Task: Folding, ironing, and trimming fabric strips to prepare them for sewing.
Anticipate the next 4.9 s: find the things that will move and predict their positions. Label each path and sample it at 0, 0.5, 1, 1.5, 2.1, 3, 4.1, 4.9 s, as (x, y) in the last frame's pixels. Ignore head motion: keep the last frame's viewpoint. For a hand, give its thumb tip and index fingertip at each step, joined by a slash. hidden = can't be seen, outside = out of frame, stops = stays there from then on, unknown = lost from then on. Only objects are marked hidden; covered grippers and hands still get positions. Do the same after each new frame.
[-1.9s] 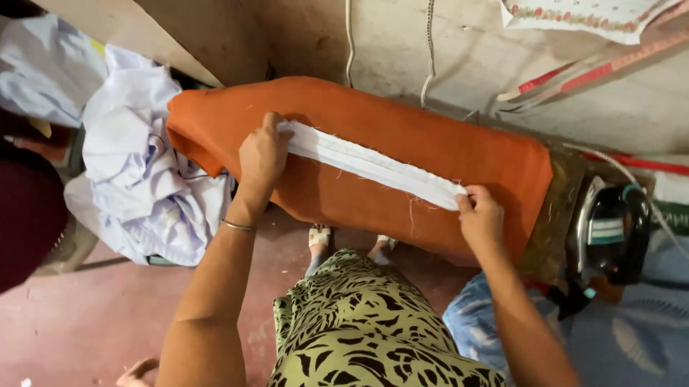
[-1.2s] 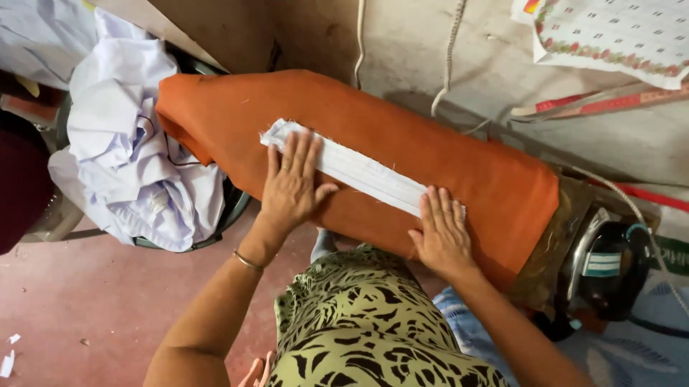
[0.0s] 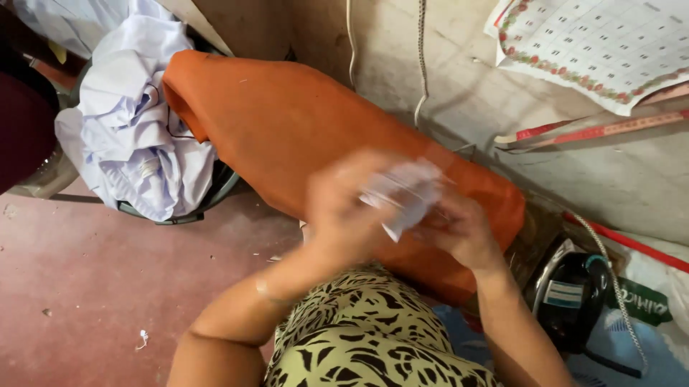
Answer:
white fabric strip: (403, 196) (348, 176) (341, 184) (331, 178) (331, 176) (325, 168) (297, 163) (286, 153)
black and teal clothes iron: (571, 296) (571, 296) (571, 296) (567, 294) (590, 312) (391, 198) (356, 180) (339, 168)
left hand: (404, 187)/(414, 172) (273, 122)/(267, 122) (352, 210)/(349, 165) (356, 227)/(352, 176) (398, 255)/(403, 212) (328, 187)/(307, 153) (302, 171)/(283, 135) (281, 137)/(260, 135)
right hand: (417, 232)/(422, 197) (403, 205)/(401, 189) (354, 218)/(364, 175) (572, 280)/(602, 269) (612, 302)/(604, 312) (376, 195)/(399, 205) (338, 174)/(347, 175) (318, 156)/(339, 175)

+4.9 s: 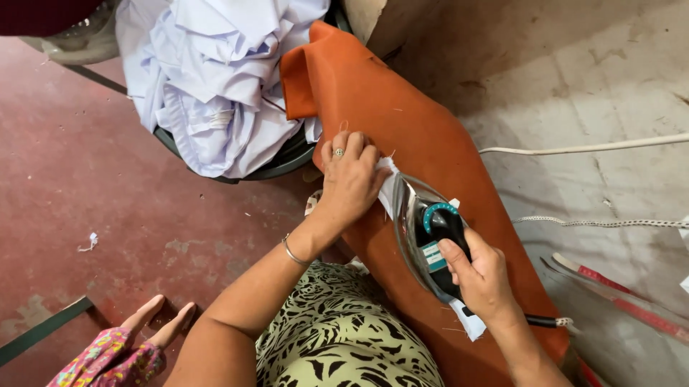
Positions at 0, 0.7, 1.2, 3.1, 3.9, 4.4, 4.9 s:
white fabric strip: (386, 193) (444, 294) (381, 193) (369, 247) outside outside outside
black and teal clothes iron: (436, 242) (401, 212) (428, 250) outside hidden hidden hidden
left hand: (389, 174)/(372, 163) (347, 159)/(350, 144) (350, 169)/(361, 160) (351, 214)/(348, 200) outside outside outside
right hand: (442, 239)/(450, 266) (407, 206)/(409, 203) (439, 250)/(437, 241) outside outside/(430, 364) outside outside

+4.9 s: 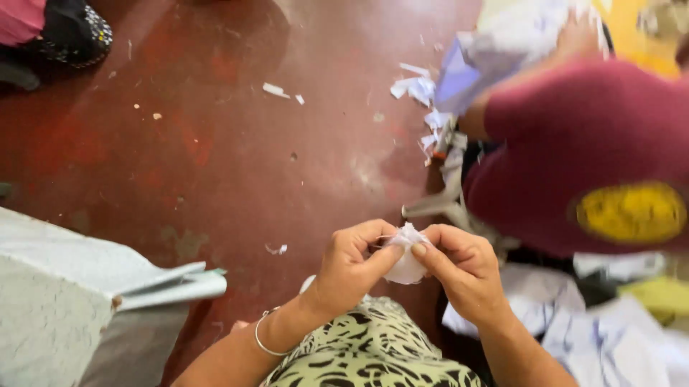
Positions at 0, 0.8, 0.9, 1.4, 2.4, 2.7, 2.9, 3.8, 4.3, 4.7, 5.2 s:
white fabric strip: (406, 258) outside outside outside outside outside outside outside outside outside outside
left hand: (399, 247)/(405, 253) outside outside outside outside outside outside outside outside outside outside
right hand: (419, 250)/(417, 258) outside outside outside outside outside outside outside outside outside outside

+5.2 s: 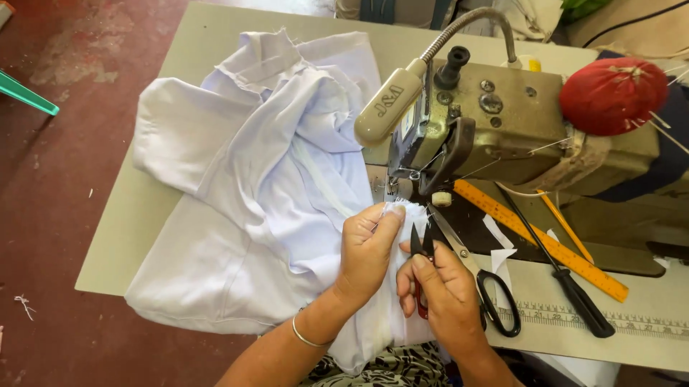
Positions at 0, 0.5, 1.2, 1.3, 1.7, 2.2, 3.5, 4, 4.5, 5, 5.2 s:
white fabric strip: (403, 253) (402, 251) (401, 254) (400, 253) (400, 255) (399, 255) (404, 263) (404, 263) (407, 265) (410, 272) (410, 275)
thread snips with black blades and red handle: (422, 256) (425, 252) (426, 256) (427, 254) (426, 254) (426, 257) (431, 259) stops
left hand: (399, 209)/(387, 240) (398, 209)/(386, 238) (396, 211)/(391, 239) (396, 211)/(395, 237) (411, 225)/(407, 240) (402, 218)/(402, 244) (411, 225)/(412, 246) (409, 227)/(412, 250) (407, 227)/(409, 252) (415, 232)/(401, 262) (414, 233)/(390, 261)
right hand: (420, 256)/(401, 248) (421, 257)/(404, 247) (422, 261)/(405, 249) (422, 260)/(405, 249) (422, 259)/(405, 245) (422, 261)/(406, 249) (427, 262)/(413, 253) (428, 264)/(413, 256) (430, 263)/(413, 257) (430, 265)/(422, 265) (429, 262)/(436, 273)

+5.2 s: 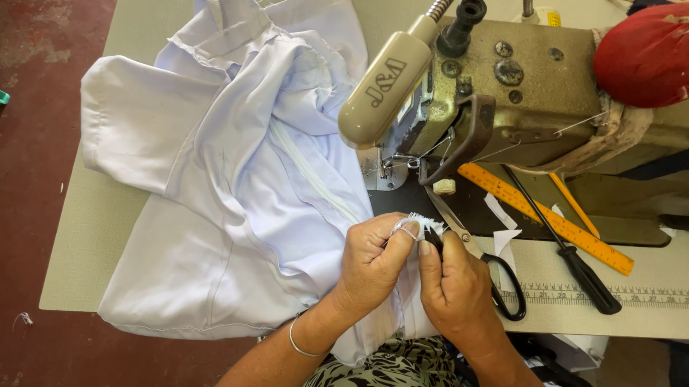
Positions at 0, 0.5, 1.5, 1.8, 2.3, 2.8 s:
thread snips with black blades and red handle: (433, 245) (433, 261) stops
left hand: (412, 222)/(388, 255) (407, 219)/(399, 257) (412, 224)/(409, 258) (410, 222)/(398, 258) (412, 223)/(412, 261) (421, 231)/(412, 272)
right hand: (428, 248)/(436, 258) (428, 266)/(412, 272) (429, 258)/(417, 267) (429, 258)/(417, 268) (430, 258)/(415, 264) (428, 258)/(418, 272)

